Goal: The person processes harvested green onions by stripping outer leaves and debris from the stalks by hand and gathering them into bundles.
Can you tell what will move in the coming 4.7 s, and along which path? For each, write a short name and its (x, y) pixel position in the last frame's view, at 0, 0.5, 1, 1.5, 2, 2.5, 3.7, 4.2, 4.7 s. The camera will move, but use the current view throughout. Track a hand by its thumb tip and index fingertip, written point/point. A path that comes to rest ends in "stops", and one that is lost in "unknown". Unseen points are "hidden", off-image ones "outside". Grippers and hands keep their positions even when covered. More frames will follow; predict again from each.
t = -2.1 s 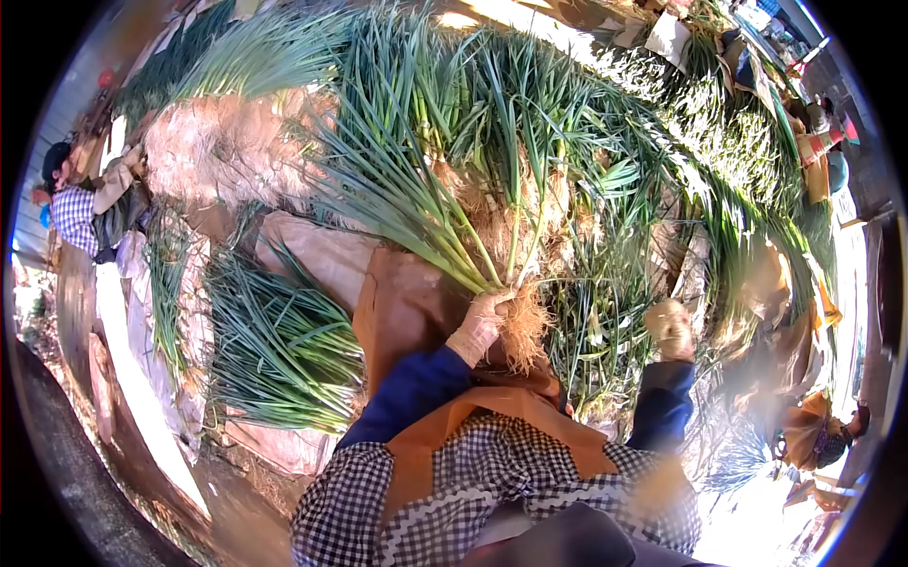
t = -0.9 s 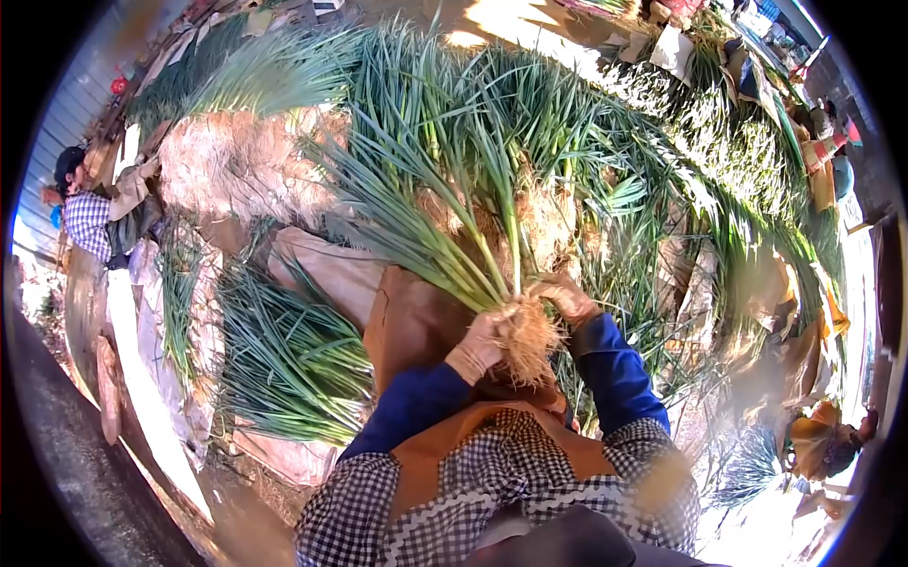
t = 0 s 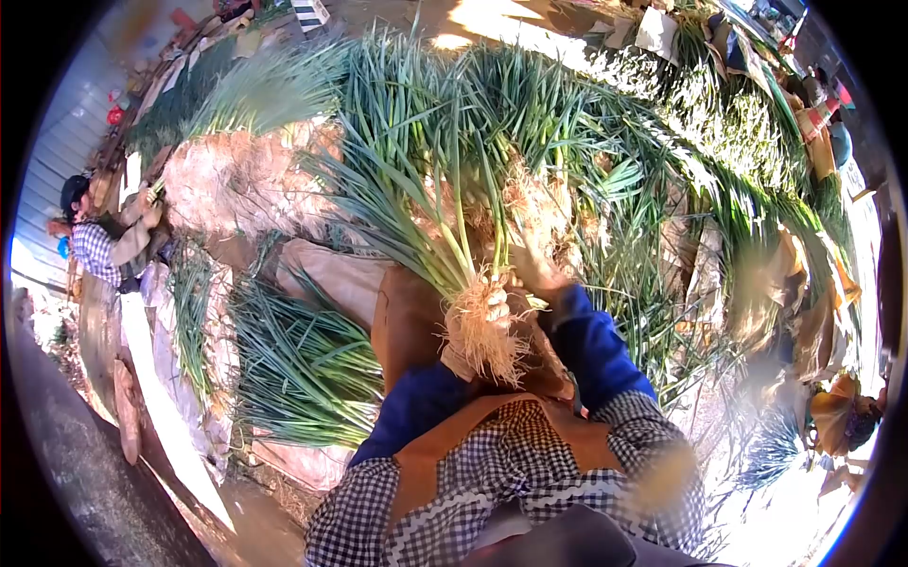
bunch of green onions: (437, 248) (441, 252) (428, 247) (431, 246) (427, 245) (431, 242) (412, 227) (398, 223) (401, 238)
left hand: (471, 291)/(497, 283) (488, 286)/(505, 280) (464, 290)/(487, 275) (470, 279)/(486, 277) (466, 280)/(482, 274) (463, 279)/(481, 271) (426, 274)/(450, 261) (405, 282)/(427, 265) (442, 289)/(463, 276)
right hand: (527, 248)/(511, 246) (559, 270)/(554, 292) (516, 226)/(505, 231) (581, 302)/(577, 316) (496, 252)/(500, 241) (537, 274)/(527, 265) (485, 294)/(482, 309) (539, 210)/(536, 210) (522, 228)/(528, 229)

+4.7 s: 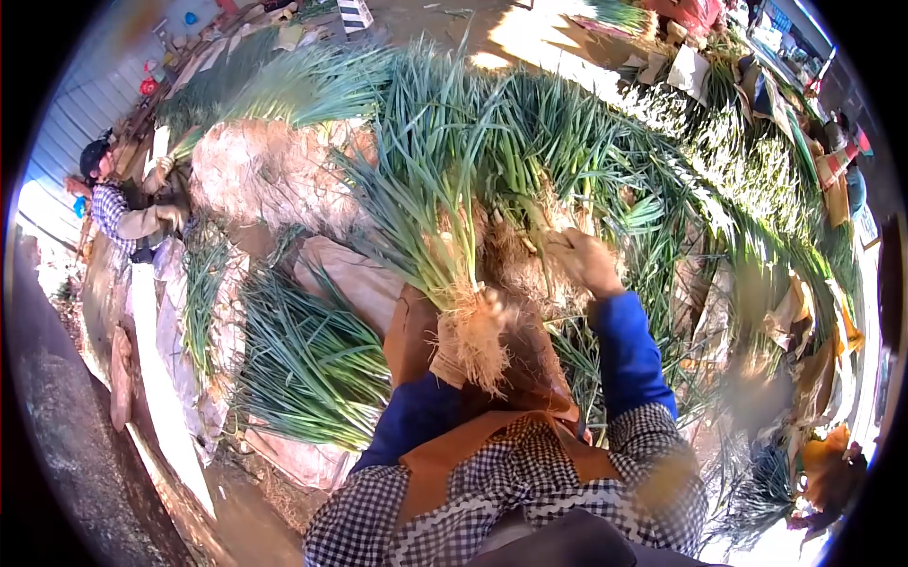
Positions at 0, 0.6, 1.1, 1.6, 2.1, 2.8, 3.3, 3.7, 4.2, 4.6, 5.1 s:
bunch of green onions: (433, 248) (459, 266) (473, 267) (471, 257) (471, 251) (461, 249) (464, 247) (457, 244) (466, 252) (468, 269) (397, 245)
left hand: (467, 302)/(489, 292) (505, 327)/(520, 317) (488, 316)/(515, 309) (479, 314)/(510, 301) (450, 300)/(483, 282) (418, 296)/(452, 276) (445, 301)/(479, 289) (438, 299)/(475, 290) (455, 302)/(483, 294) (482, 321)/(502, 316) (325, 272)/(367, 253)
right hand: (550, 252)/(555, 253) (513, 242)/(526, 242) (637, 352)/(634, 358) (526, 270)/(518, 267) (571, 292)/(571, 286) (513, 270)/(508, 255) (602, 349)/(604, 322) (524, 353)/(509, 354) (529, 278)/(510, 282) (521, 281)/(511, 287) (572, 335)/(554, 353)

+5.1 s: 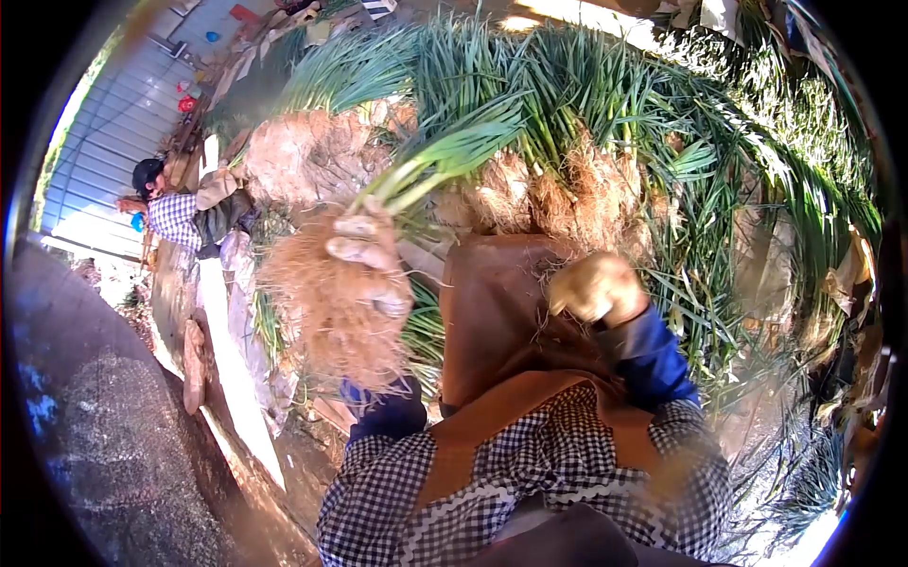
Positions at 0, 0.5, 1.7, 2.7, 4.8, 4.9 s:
bunch of green onions: (397, 191) (296, 236) (385, 368) hidden hidden hidden
left hand: (338, 223)/(366, 199) (230, 269)/(244, 238) (421, 397)/(419, 395) (602, 291)/(612, 290) (554, 285)/(566, 277) (553, 284)/(566, 278)
right hand: (594, 273)/(578, 294) (387, 292)/(398, 279) (719, 316)/(719, 315) (590, 288)/(578, 266) (579, 304)/(590, 312) (626, 293)/(625, 297)

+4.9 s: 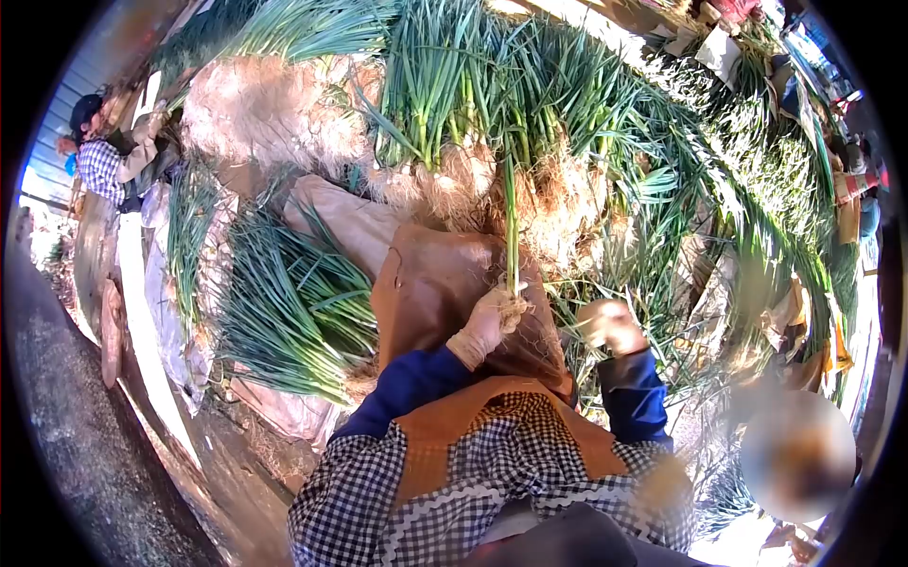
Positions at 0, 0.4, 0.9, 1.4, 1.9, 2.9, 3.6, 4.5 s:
bunch of green onions: (512, 234) (339, 188) (434, 202) (498, 236) (506, 230) (494, 227) (476, 211) (503, 226)
left hand: (509, 292)/(522, 286) (237, 396)/(266, 424) (524, 256)/(536, 258) (535, 290)/(541, 288) (523, 278)/(535, 281) (519, 283)/(524, 280) (483, 257)/(505, 270) (515, 282)/(529, 285)
right hand: (593, 319)/(591, 322) (520, 173)/(533, 169) (556, 234)/(551, 232) (542, 243)/(548, 255) (610, 319)/(630, 318) (525, 212)/(533, 219) (560, 232)/(564, 232) (606, 323)/(606, 334)

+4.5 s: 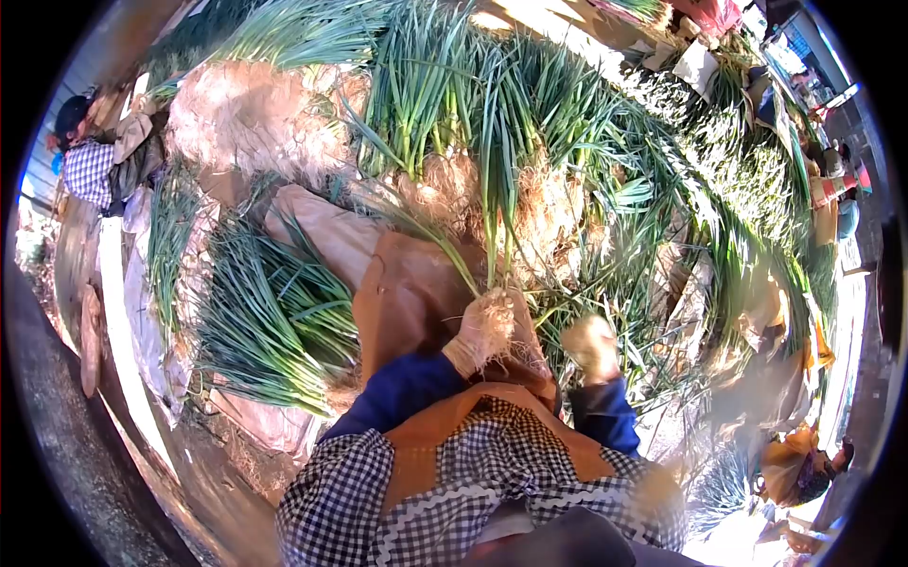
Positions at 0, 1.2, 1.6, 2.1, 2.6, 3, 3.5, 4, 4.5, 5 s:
bunch of green onions: (485, 234) (494, 237) (494, 236) (497, 243) (495, 229) (503, 208) (503, 220) (499, 228) stops
right hand: (587, 325)/(587, 337) (548, 259)/(536, 259) (516, 226)/(498, 223) (541, 253)/(531, 259) (597, 335)/(591, 348) (513, 261)/(509, 253) (516, 261)/(518, 252) (573, 297)/(572, 293) (513, 252)/(509, 242) (557, 297)/(555, 295)

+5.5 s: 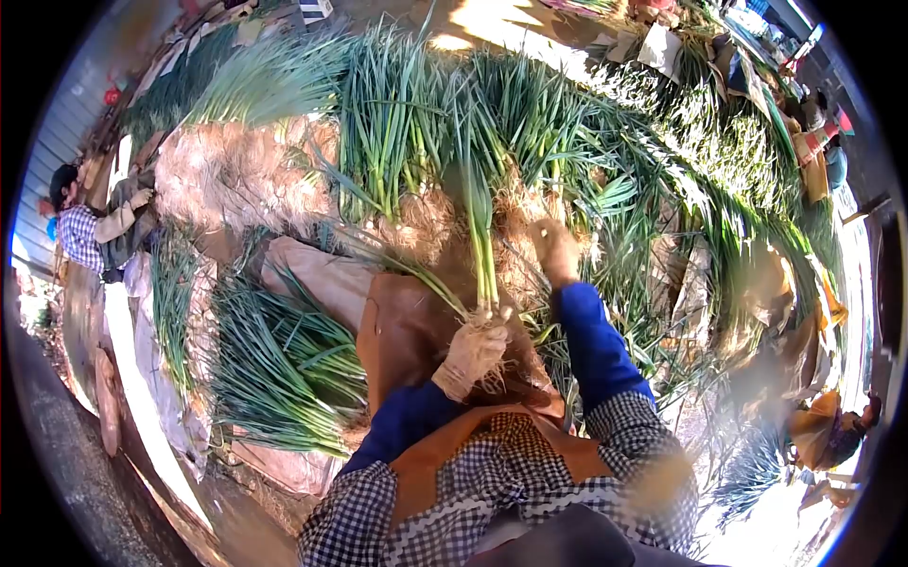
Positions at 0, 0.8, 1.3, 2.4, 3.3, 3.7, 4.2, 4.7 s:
bunch of green onions: (480, 248) (493, 257) (489, 252) (423, 240) (474, 258) (467, 261) (498, 275) (480, 272)
left hand: (481, 312)/(504, 305) (506, 323)/(523, 315) (501, 324)/(513, 320) (380, 299)/(390, 306) (516, 335)/(523, 328) (508, 332)/(520, 324) (526, 351)/(540, 347) (495, 329)/(519, 330)
right hand: (522, 237)/(529, 236) (534, 307)/(530, 298) (534, 311)/(536, 324) (593, 289)/(589, 302) (539, 284)/(551, 281) (530, 314)/(531, 317) (564, 312)/(554, 313) (591, 338)/(603, 335)

